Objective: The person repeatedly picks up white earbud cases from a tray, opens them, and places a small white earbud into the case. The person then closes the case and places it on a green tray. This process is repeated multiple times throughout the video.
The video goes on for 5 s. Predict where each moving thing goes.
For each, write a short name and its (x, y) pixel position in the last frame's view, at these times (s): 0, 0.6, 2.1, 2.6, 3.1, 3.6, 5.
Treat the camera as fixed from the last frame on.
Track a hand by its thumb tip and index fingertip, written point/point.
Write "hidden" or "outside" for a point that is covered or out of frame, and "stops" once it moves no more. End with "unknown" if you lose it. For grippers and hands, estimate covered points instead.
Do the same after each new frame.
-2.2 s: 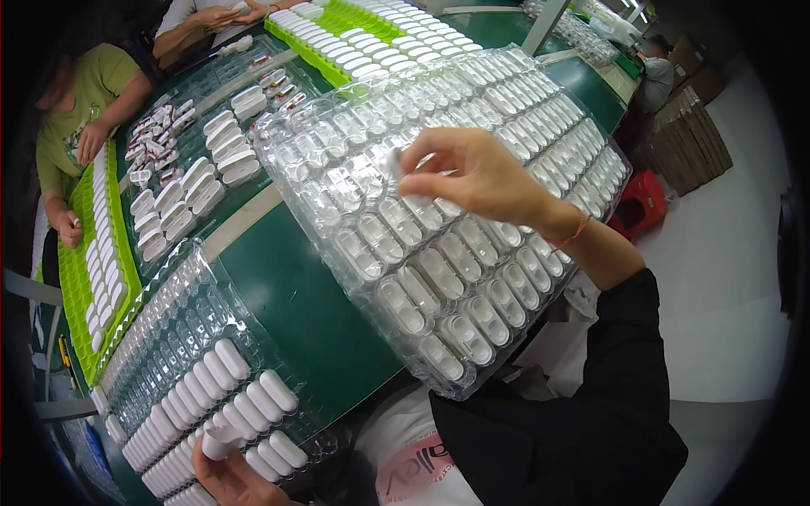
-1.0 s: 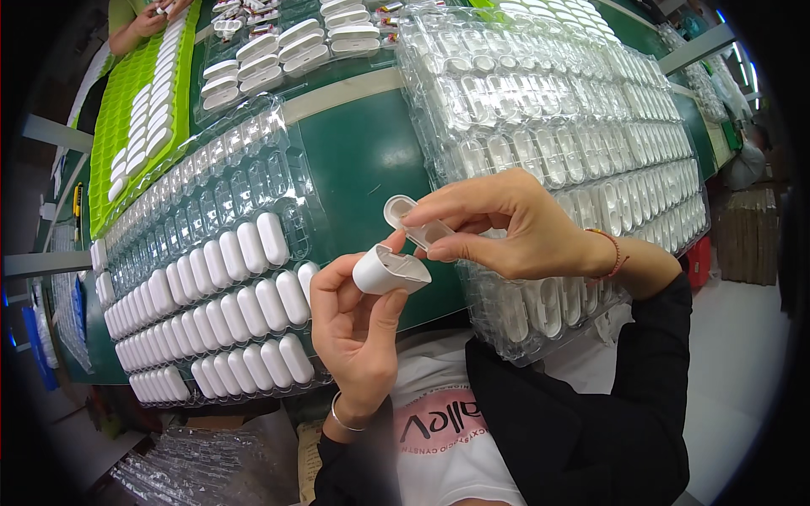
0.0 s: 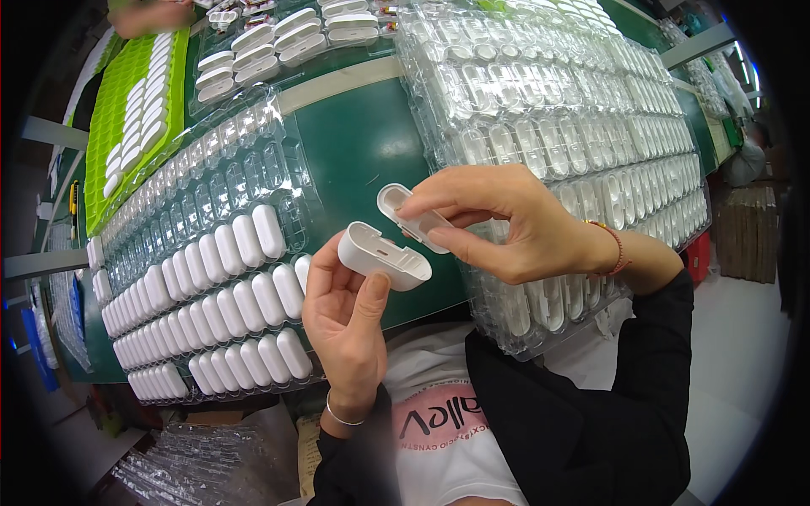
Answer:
white earbud case body: (383, 257) (387, 266) (404, 273) (377, 280) (248, 108) (225, 42) (216, 49)
white earbud case lid: (410, 215) (414, 217) (403, 229) (373, 238) (244, 83) (222, 35) (212, 42)
left hand: (372, 275)/(350, 231) (385, 283)/(353, 236) (415, 294)/(379, 260) (393, 300)/(353, 270) (302, 320)/(256, 287) (302, 333)/(273, 321) (177, 358)/(132, 338)
right hand: (441, 235)/(407, 212) (440, 250)/(405, 221) (443, 248)/(410, 240) (442, 270)/(413, 247) (285, 105)/(272, 100) (238, 33)/(236, 35) (647, 170)/(644, 175)

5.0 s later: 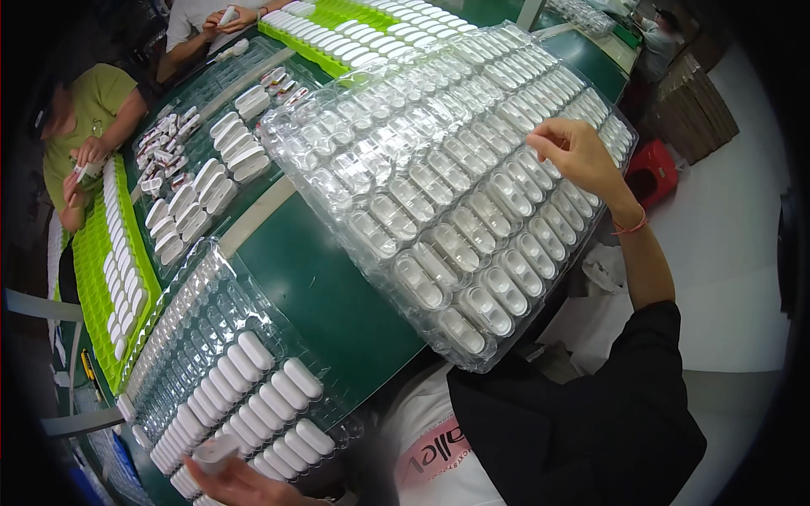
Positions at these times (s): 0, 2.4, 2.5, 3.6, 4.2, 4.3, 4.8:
white earbud case body: (216, 452) (331, 363) (331, 363) (329, 361) (332, 358) stops
left hand: (220, 462)/(181, 456) (347, 377)/(295, 347) (348, 377)/(295, 347) (341, 376)/(297, 343) (347, 374)/(302, 343) stops
right hand: (532, 142)/(534, 148) (333, 317)/(300, 309) (333, 318)/(300, 308) (339, 328)/(298, 313) (343, 329)/(297, 312) stops

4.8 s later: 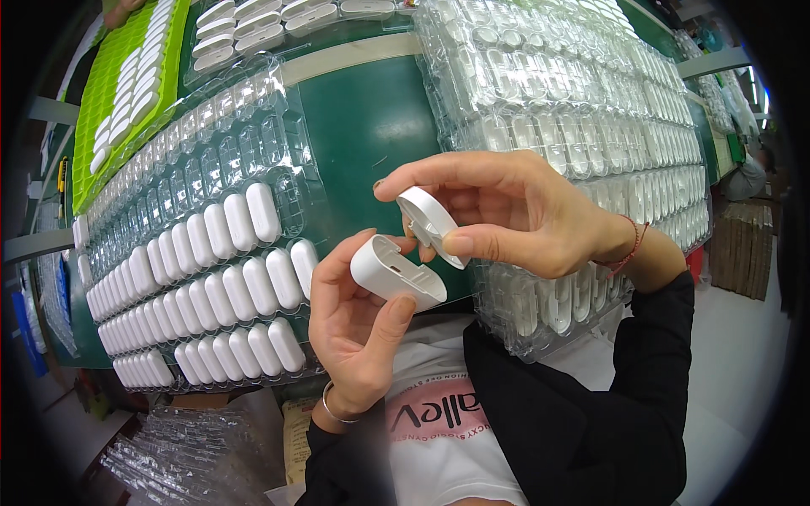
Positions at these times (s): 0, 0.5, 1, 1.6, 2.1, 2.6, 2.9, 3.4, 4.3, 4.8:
white earbud case body: (396, 272) (393, 265) (396, 258) (408, 283) (372, 290) (275, 295) (230, 263) (224, 7) (220, 12) (220, 12)
white earbud case lid: (432, 226) (427, 234) (421, 236) (431, 256) (377, 249) (259, 254) (209, 228) outside (218, 4) (218, 4)
white earbud case body: (85, 269) (85, 269) (85, 269) (85, 269) (85, 269) (85, 269) (85, 269) (85, 269) (86, 264) (75, 256)
left hand: (409, 300)/(360, 231) (402, 291)/(357, 223) (421, 286)/(368, 225) (436, 307)/(392, 263) (392, 313)/(351, 274) (294, 311)/(268, 282) (271, 299)/(246, 267) (267, 312)/(252, 311) (90, 275)/(87, 278) (73, 255)/(70, 261)
right hand: (450, 252)/(388, 193) (439, 245)/(389, 199) (434, 257)/(390, 210) (447, 281)/(401, 235) (439, 263)/(422, 237) (349, 306)/(324, 290) (300, 245)/(274, 239) outside (546, 112)/(533, 98) (643, 216)/(642, 214)

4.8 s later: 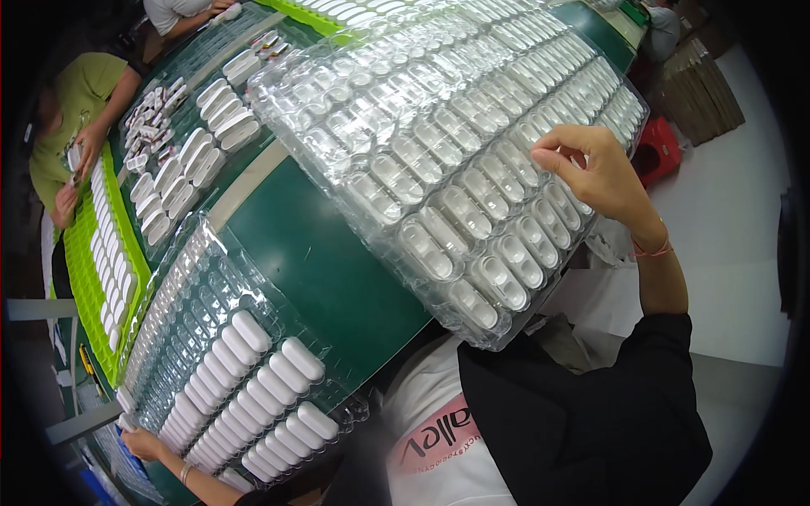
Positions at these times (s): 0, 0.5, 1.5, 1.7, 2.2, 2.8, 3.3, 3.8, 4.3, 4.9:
white earbud case body: (128, 423) (303, 429) (321, 331) (322, 327) (327, 323) (332, 313) (343, 324) (351, 328) (298, 338) (303, 340)
white earbud case lid: hidden (516, 111) (326, 277) (330, 278) (326, 283) (324, 279) (330, 289) (333, 300) (280, 312) (285, 312)
left hand: (126, 422)/(125, 428) (314, 438)/(275, 414) (324, 349)/(299, 318) (324, 345)/(303, 317) (318, 346)/(306, 309) (334, 328)/(316, 309) (343, 342)/(325, 318) (357, 345)/(333, 317) (308, 348)/(252, 334) (340, 331)/(255, 344)
right hand: (543, 154)/(544, 152) (523, 126)/(524, 125) (357, 294)/(326, 279) (361, 295)/(327, 285) (353, 291)/(324, 287) (350, 290)/(337, 287) (361, 292)/(343, 294) (360, 317)/(345, 308) (347, 339)/(326, 334) (337, 344)/(331, 337)

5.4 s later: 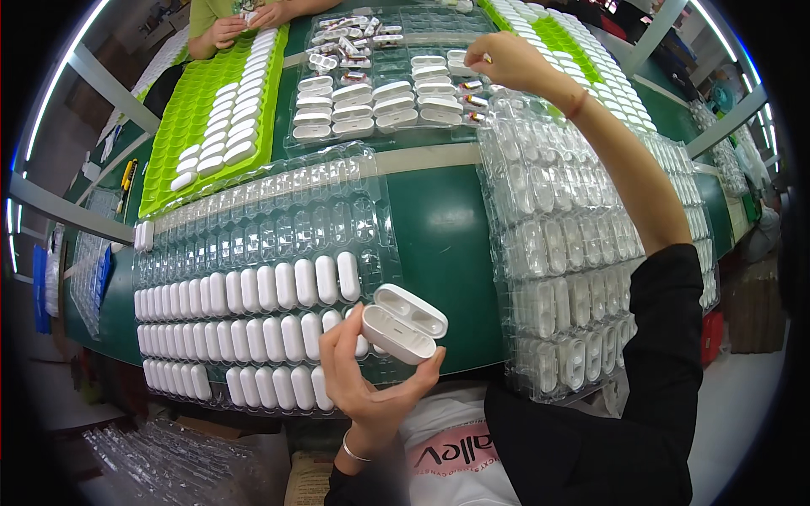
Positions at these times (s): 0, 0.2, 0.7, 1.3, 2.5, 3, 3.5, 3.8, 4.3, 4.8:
white earbud case body: (397, 335) (399, 348) (393, 344) (430, 349) (409, 329) (412, 319) (413, 321) (411, 321) stops
white earbud case lid: (410, 310) (411, 321) (408, 319) (449, 325) (418, 303) (397, 284) (407, 280) (404, 281) (395, 282) (397, 281)
white case insert with circuit board: (470, 86) (463, 86) (448, 63) (432, 211) (421, 262) (415, 291) (409, 301) (406, 303) stops
left hand: (431, 347)/(362, 309) (428, 361)/(361, 321) (431, 358)/(360, 315) (467, 367)/(399, 318) (440, 339)/(378, 305) (431, 324)/(375, 299) (426, 328)/(380, 301) (423, 331)/(378, 303) (426, 322)/(377, 301) (423, 324)/(378, 299)
right hand: (472, 71)/(467, 67) (471, 81)/(465, 80) (464, 61)/(461, 68) (454, 240)/(455, 216) (439, 267)/(421, 257) (443, 297)/(425, 284) (438, 309)/(430, 301) (433, 309)/(430, 303) (432, 309)/(416, 303) (429, 312)/(418, 302)

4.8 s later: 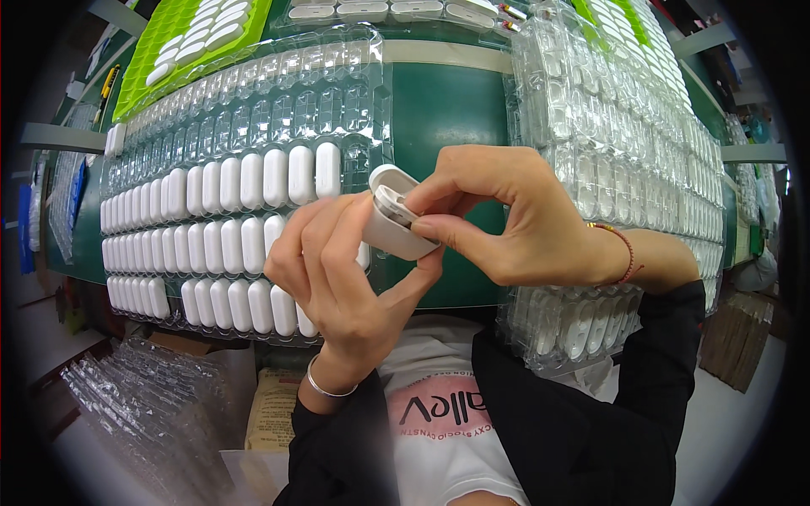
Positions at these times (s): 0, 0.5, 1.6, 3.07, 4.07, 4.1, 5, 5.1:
white earbud case lid: (395, 180) (391, 187) (370, 188) (392, 178) (391, 190) (392, 190) (385, 190) (385, 187)
left hand: (418, 242)/(365, 198) (423, 243)/(363, 208) (408, 249)/(352, 208) (424, 242)/(367, 195) (429, 250)/(359, 214) (431, 251)/(361, 214) (427, 247)/(354, 207) (424, 246)/(355, 203)
right hand: (432, 228)/(419, 212) (434, 224)/(418, 220) (430, 211)/(427, 202) (432, 218)/(417, 210) (425, 234)/(420, 226) stops

